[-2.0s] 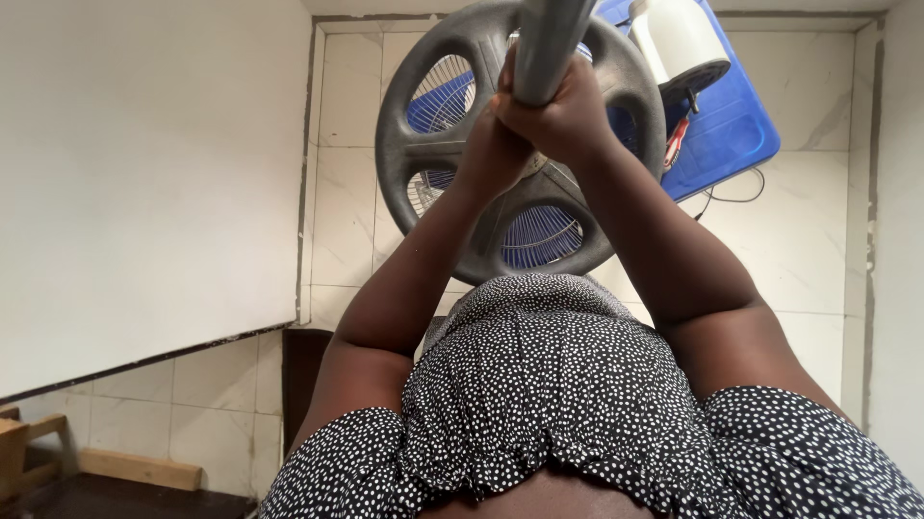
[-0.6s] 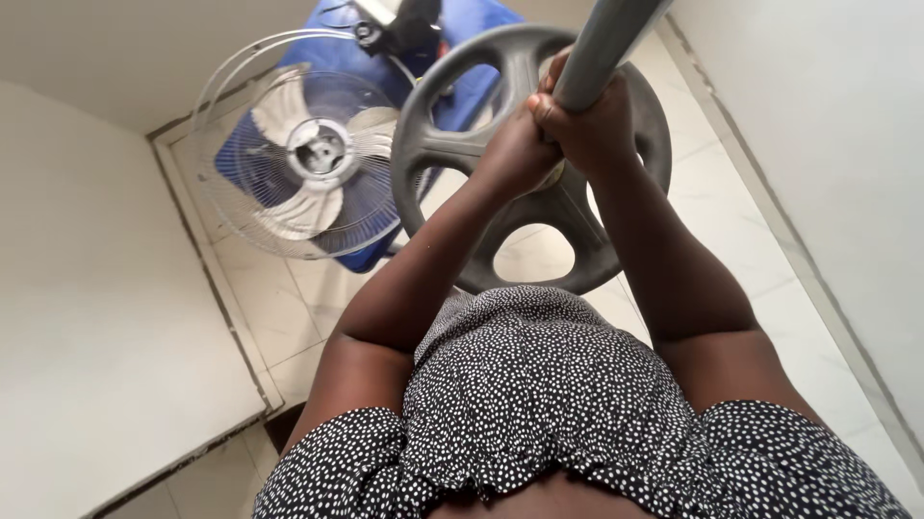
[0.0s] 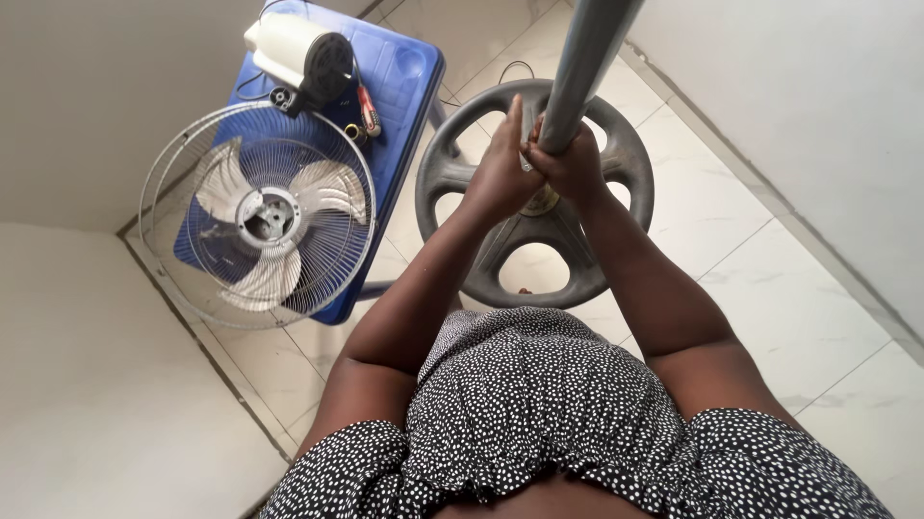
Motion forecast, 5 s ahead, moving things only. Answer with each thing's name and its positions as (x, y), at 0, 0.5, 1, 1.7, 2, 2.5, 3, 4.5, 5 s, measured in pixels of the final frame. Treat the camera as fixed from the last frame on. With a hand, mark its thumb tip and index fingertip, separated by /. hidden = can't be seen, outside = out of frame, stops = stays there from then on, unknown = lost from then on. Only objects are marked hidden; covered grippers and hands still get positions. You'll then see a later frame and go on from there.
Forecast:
grey fan stand with round base: (539, 185) (531, 172) (518, 196) (531, 213) (539, 206) (540, 186) (541, 184) (629, 236) (629, 236)
left hand: (542, 170)/(512, 90) (589, 136)/(572, 72) (555, 203)/(557, 174) (553, 225)/(555, 204) (542, 223)/(547, 205) (540, 209)/(544, 196) (546, 218)/(550, 199) (567, 256)/(546, 216) (586, 286)/(555, 248)
right hand: (527, 149)/(536, 132) (514, 156)/(543, 113) (525, 213)/(530, 203) (525, 235)/(528, 231) (525, 226)/(530, 214) (518, 211)/(532, 200) (523, 216)/(529, 205) (561, 247)/(589, 216) (582, 275)/(596, 234)

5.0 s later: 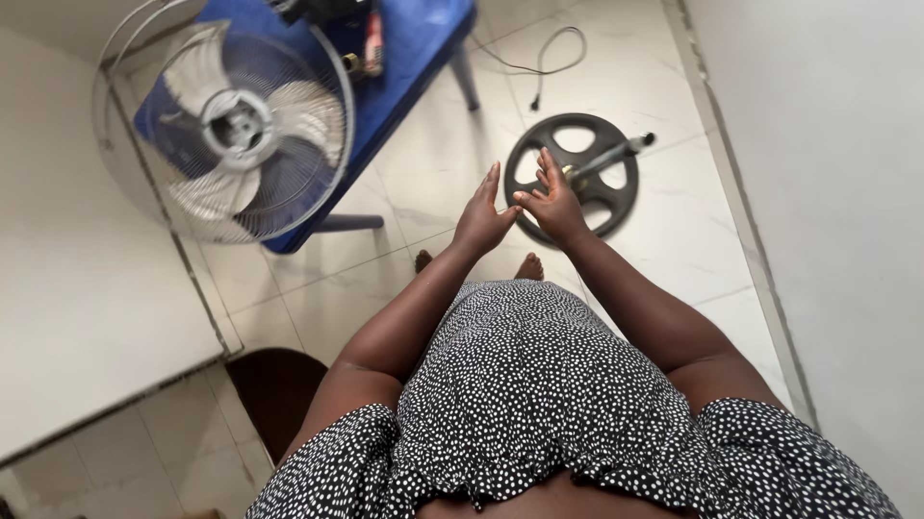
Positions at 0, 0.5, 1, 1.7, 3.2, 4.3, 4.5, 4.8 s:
white fan motor housing with cord: (321, 6) (321, 6) (321, 6) (321, 6) outside outside outside outside
left hand: (520, 210)/(493, 160) (470, 209)/(431, 174) (406, 215)/(365, 184) (382, 185)/(342, 159) (371, 41)/(360, 58) (366, 21)/(337, 37) (358, 10)/(336, 24) (356, 9)/(346, 11)
right hand: (518, 196)/(547, 150) (459, 209)/(470, 156) (395, 214)/(402, 168) (371, 178)/(370, 134) outside outside outside outside

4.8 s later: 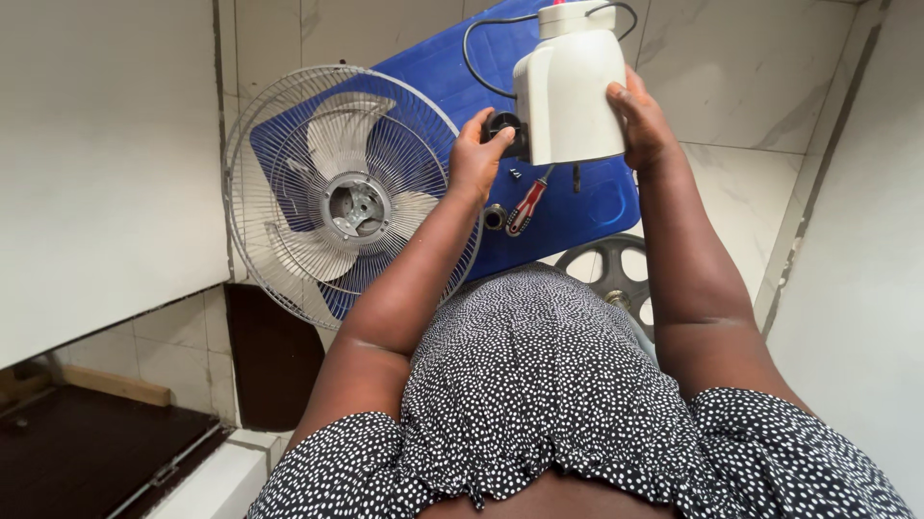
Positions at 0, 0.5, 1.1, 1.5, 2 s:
white fan motor housing with cord: (572, 89) (678, 159) (741, 290) (729, 305) (722, 319)
left hand: (511, 129)/(494, 107) (570, 180)/(590, 149) (655, 295)/(690, 243) (634, 297)/(691, 260) (646, 300)/(672, 260)
right hand: (613, 88)/(604, 57) (727, 178)/(683, 147) (781, 305)/(725, 252) (745, 321)/(701, 267) (722, 331)/(689, 282)

